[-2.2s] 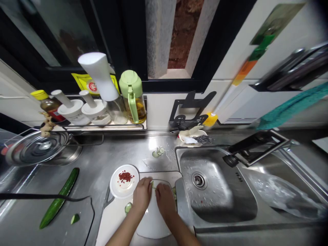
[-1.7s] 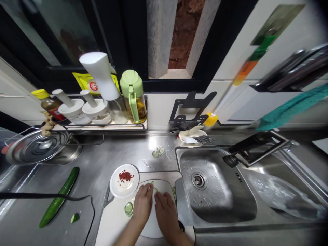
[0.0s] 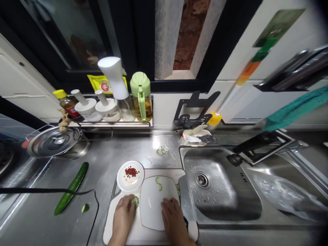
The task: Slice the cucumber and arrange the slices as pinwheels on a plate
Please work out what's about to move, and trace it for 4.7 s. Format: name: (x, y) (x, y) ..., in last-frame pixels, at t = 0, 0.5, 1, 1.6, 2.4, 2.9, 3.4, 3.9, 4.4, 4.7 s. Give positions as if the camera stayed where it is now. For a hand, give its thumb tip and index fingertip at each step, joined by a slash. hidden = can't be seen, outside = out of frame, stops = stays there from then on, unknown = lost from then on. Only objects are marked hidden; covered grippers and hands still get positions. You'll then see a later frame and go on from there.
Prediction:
thin cucumber slice: (134, 201) (149, 206) (158, 201) (159, 195) (158, 184) stops
left hand: (133, 201)/(135, 198) (149, 203)/(146, 206) (157, 192)/(156, 202) (158, 195)/(156, 194) (153, 186)/(155, 184) (154, 186)/(156, 185) (154, 186)/(156, 187) (146, 187)/(148, 190) (131, 204)/(132, 197) (132, 203)/(134, 196)
right hand: (167, 211)/(161, 204) (155, 206)/(151, 201) (160, 199)/(159, 202) (164, 194)/(163, 198) (162, 178)/(161, 183) (161, 178)/(161, 182) (162, 179)/(162, 182) (168, 185)/(166, 189) (165, 211)/(164, 215) (165, 213)/(163, 218)

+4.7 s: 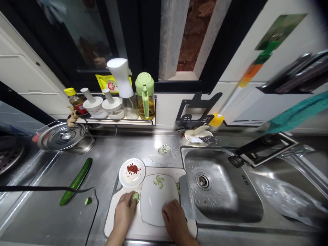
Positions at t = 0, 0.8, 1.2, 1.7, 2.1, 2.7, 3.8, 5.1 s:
thin cucumber slice: (135, 197) (137, 197) (153, 204) (162, 204) (166, 202) (171, 195) stops
left hand: (133, 199)/(135, 192) (136, 200)/(135, 203) (155, 202)/(151, 202) (162, 199)/(162, 203) (166, 201)/(163, 201) (166, 199)/(170, 199) (170, 200)/(174, 203) (134, 200)/(133, 194)
right hand: (165, 210)/(163, 214) (163, 209)/(161, 214) (156, 203)/(155, 203) (166, 202)/(165, 203) (171, 202)/(170, 206) (175, 191)/(174, 194) (181, 213)/(172, 199) (162, 221)/(161, 217)

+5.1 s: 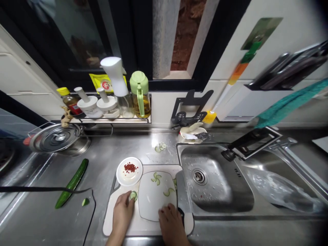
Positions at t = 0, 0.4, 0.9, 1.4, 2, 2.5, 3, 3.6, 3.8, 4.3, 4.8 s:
thin cucumber slice: (133, 195) (133, 195) (143, 203) (159, 202) (169, 197) (169, 193) stops
left hand: (132, 197)/(131, 192) (132, 197)/(132, 196) (144, 199)/(141, 202) (159, 194)/(157, 202) (167, 195)/(166, 196) (165, 189)/(168, 190) (165, 189)/(168, 191) (165, 188)/(167, 191) (164, 187)/(167, 190) (162, 190)/(166, 188) (131, 196)/(132, 190)
right hand: (160, 215)/(159, 212) (161, 216)/(159, 212) (155, 208)/(152, 204) (163, 202)/(162, 204) (174, 202)/(172, 202) (175, 195)/(173, 197) (174, 195)/(172, 196) (174, 195)/(172, 198) (175, 197)/(173, 199) (177, 201)/(174, 203) (169, 206)/(166, 208)

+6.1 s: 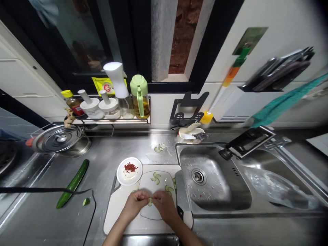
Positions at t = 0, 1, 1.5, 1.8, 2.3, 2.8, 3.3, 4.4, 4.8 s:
thin cucumber slice: (150, 201) (157, 204) (157, 206) (157, 207) (157, 209) stops
thin cucumber slice: hidden hidden hidden hidden hidden (134, 196) (133, 196) (155, 201) (155, 201)
left hand: (150, 198)/(149, 198) (154, 199)/(155, 201) (152, 202)/(155, 203) (151, 203)/(156, 201) (152, 202)/(156, 204) (130, 195)/(129, 192) (131, 194)/(131, 197) (154, 193)/(153, 199) (156, 198)/(153, 194)
right hand: (155, 199)/(153, 200) (163, 205)/(160, 208) (162, 208)/(159, 211) (161, 210)/(160, 212) (162, 210)/(160, 214) (167, 209)/(165, 213) (166, 210)/(164, 215) (159, 197)/(157, 200) (159, 199)/(158, 203)

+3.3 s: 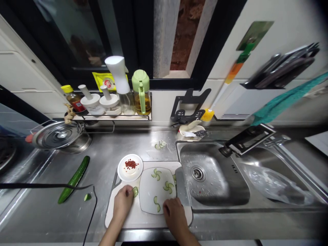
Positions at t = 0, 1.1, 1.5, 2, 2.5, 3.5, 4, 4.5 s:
thin cucumber slice: (134, 191) (156, 196) (156, 196) (156, 201) (156, 202) stops
left hand: (132, 190)/(132, 193) (155, 189)/(154, 195) (157, 193)/(154, 190) (153, 203)/(154, 204) (153, 204)/(154, 207) (151, 204)/(155, 208) (132, 193)/(132, 189) (132, 192)/(134, 191)
right hand: (166, 205)/(165, 209) (160, 193)/(158, 195) (160, 195)/(159, 198) (160, 197)/(159, 199) (159, 196)/(159, 200) (160, 197)/(160, 201) (163, 199)/(163, 202) (162, 205)/(161, 208)

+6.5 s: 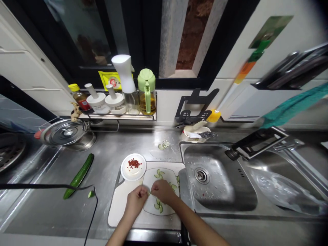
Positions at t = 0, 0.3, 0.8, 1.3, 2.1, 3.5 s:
left hand: (146, 193)/(147, 194) (143, 192)/(146, 187) (142, 192)/(145, 187) (142, 192)/(145, 190) (143, 191)/(145, 189) (145, 195)/(144, 196)
right hand: (154, 192)/(153, 194) (152, 185)/(150, 188) (151, 185)/(151, 188) (154, 195)/(150, 190) (153, 195)/(148, 188) (150, 196)/(146, 194)

